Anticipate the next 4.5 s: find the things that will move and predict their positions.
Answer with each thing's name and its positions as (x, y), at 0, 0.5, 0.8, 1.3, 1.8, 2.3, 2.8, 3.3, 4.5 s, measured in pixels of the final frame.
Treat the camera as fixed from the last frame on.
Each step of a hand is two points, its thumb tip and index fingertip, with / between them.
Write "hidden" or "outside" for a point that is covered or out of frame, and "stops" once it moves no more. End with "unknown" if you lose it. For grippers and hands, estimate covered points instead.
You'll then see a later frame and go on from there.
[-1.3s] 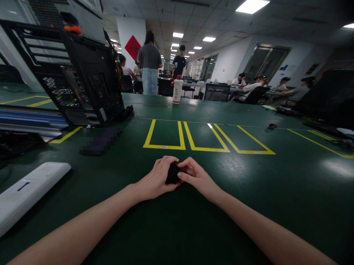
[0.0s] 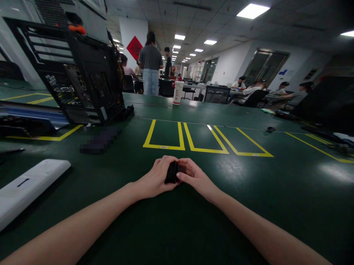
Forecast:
right hand: (179, 175)/(178, 164) (180, 175)/(178, 167) (179, 178)/(177, 166) (179, 175)/(177, 165) (184, 173)/(187, 162) (177, 176)/(176, 165) (179, 176)/(176, 168) (178, 172)/(177, 165) (179, 174)/(178, 169)

